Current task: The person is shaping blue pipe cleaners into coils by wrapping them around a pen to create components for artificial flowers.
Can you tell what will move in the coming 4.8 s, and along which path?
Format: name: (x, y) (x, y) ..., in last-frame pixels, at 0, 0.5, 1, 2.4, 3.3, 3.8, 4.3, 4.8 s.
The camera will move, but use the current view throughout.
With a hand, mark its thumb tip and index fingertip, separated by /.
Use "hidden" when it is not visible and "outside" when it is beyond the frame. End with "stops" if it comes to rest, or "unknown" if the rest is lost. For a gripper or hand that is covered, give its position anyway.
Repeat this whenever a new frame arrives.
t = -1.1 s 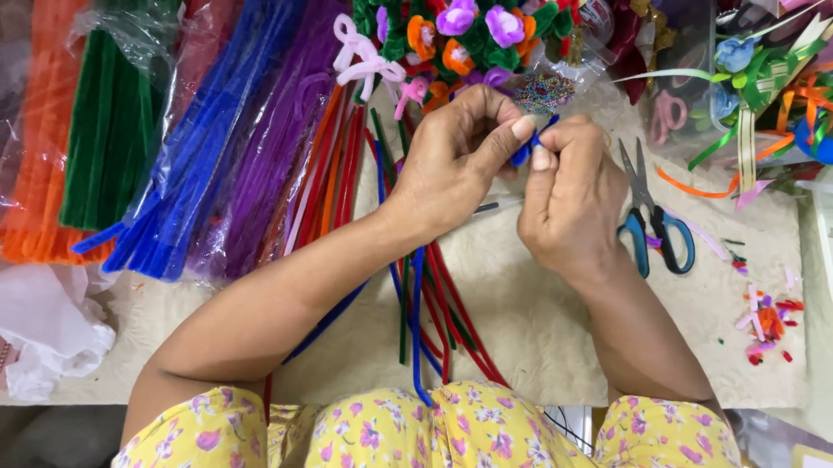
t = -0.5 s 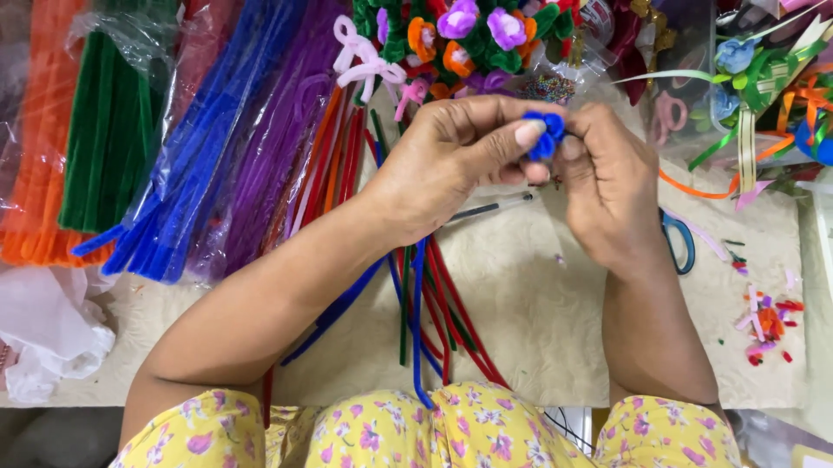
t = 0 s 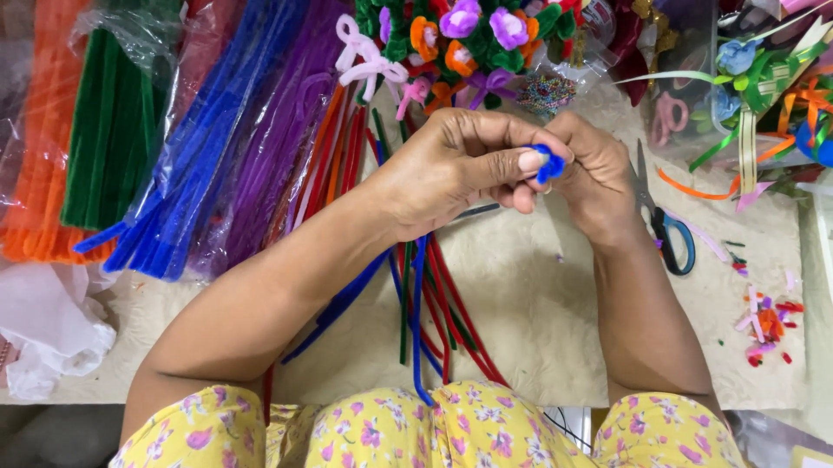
blue pipe cleaner flower: (548, 162) (536, 150) (544, 161) (530, 149) (538, 205) (505, 197) (474, 194) (483, 181)
thin gray pen: (487, 208) (487, 208) (487, 208) (487, 208) (487, 208) (487, 208) (466, 219) (496, 203)
long blue pipe cleaner: (371, 272) (371, 272) (371, 272) (371, 272) (371, 272) (371, 272) (375, 275) (355, 280)
left hand: (539, 163)/(563, 152) (550, 167)/(574, 154) (540, 163)/(580, 155) (523, 142)/(533, 137) (538, 207)/(550, 197) (456, 206)/(473, 176) (409, 212)/(409, 196) (392, 213)/(398, 180)
right hand: (547, 161)/(538, 169) (553, 186)/(539, 169) (541, 161)/(548, 174) (534, 158)/(547, 148) (553, 200)/(549, 213) (518, 204)/(504, 220) (490, 201)/(472, 207) (504, 193)/(500, 200)

